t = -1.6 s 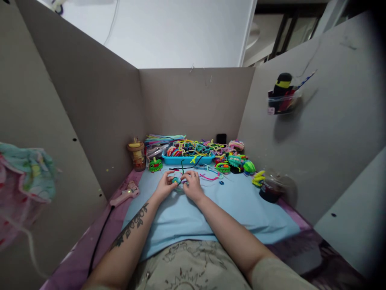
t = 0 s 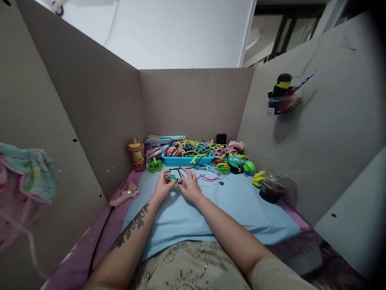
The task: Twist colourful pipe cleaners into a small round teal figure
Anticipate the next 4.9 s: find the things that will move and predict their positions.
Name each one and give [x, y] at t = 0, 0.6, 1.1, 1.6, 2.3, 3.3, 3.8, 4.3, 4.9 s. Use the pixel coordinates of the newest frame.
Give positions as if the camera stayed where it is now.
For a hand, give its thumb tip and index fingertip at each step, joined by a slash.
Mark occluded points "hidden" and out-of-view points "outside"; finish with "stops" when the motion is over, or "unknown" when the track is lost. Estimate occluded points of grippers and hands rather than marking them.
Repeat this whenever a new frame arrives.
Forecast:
left hand: [177, 181]/[171, 172] [172, 179]/[167, 171] [171, 176]/[165, 169] [177, 181]/[173, 172] [178, 183]/[174, 170] [180, 183]/[178, 175] [176, 181]/[174, 176] [168, 179]/[168, 173] [172, 180]/[171, 173]
right hand: [180, 185]/[179, 184] [182, 179]/[182, 185] [202, 168]/[193, 164] [179, 182]/[178, 181] [184, 178]/[183, 180] [181, 179]/[182, 181] [191, 172]/[191, 173] [191, 178]/[187, 178] [188, 176]/[185, 177]

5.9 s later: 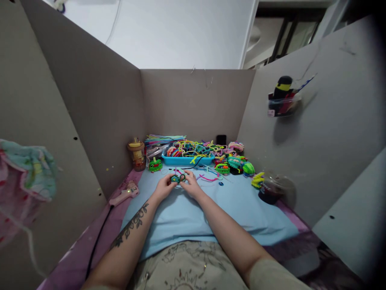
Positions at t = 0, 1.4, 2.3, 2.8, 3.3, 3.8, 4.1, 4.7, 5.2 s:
small round teal pipe cleaner figure: [175, 180] [177, 181] [174, 178] [164, 172] [174, 177] [177, 177] [177, 178] [177, 182] [172, 177]
left hand: [177, 183]/[178, 177] [177, 183]/[177, 181] [178, 181]/[174, 179] [170, 174]/[166, 174] [175, 178]/[173, 175] [177, 179]/[176, 177] [178, 180]/[175, 179] [179, 184]/[176, 182] [176, 178]/[172, 177]
right hand: [180, 184]/[180, 181] [186, 184]/[182, 182] [181, 187]/[178, 187] [176, 193]/[173, 191] [206, 171]/[200, 169] [181, 180]/[181, 179] [182, 180]/[182, 179] [181, 183]/[181, 184] [179, 188]/[175, 187]

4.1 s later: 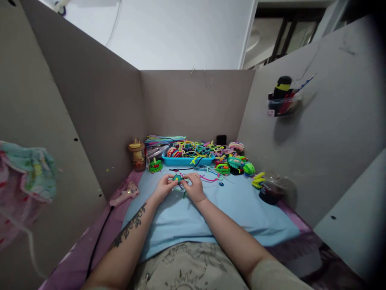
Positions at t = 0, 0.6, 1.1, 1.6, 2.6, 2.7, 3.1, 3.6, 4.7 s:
right hand: [183, 180]/[182, 179] [182, 183]/[182, 185] [179, 189]/[176, 187] [182, 182]/[181, 183] [184, 180]/[185, 180] [186, 178]/[187, 178] [188, 176]/[194, 172] [185, 178]/[187, 178] [185, 181]/[182, 181]

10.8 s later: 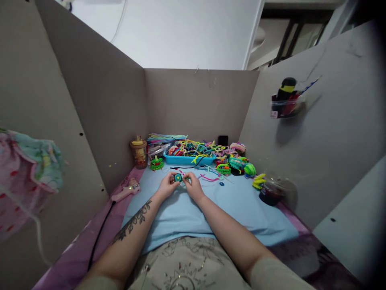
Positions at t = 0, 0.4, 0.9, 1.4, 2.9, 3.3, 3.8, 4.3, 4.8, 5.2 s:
left hand: [180, 183]/[178, 176] [179, 184]/[179, 176] [178, 182]/[177, 172] [179, 182]/[178, 173] [180, 183]/[182, 178] [179, 184]/[181, 181] [175, 177]/[174, 172] [181, 183]/[178, 176] stops

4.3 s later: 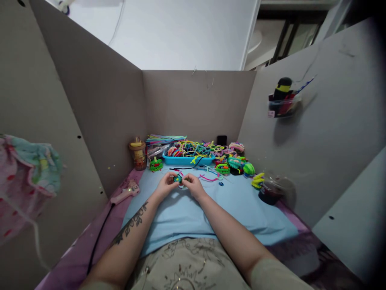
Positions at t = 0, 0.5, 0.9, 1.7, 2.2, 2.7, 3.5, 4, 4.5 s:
small round teal pipe cleaner figure: [178, 179] [177, 179] [177, 179] [178, 178] [178, 178] [179, 180] [168, 172] stops
left hand: [180, 184]/[177, 177] [181, 184]/[176, 177] [181, 183]/[176, 176] [180, 183]/[176, 176] [180, 183]/[176, 177] [181, 185]/[177, 178] [169, 174]/[165, 171] [170, 175]/[166, 171] [174, 177]/[168, 172]
right hand: [182, 181]/[183, 181] [184, 178]/[187, 177] [184, 178]/[184, 178] [183, 181]/[182, 182] [181, 182]/[182, 182] [182, 180]/[185, 183] [187, 186]/[185, 196] [198, 179]/[196, 176] [187, 173]/[183, 173]

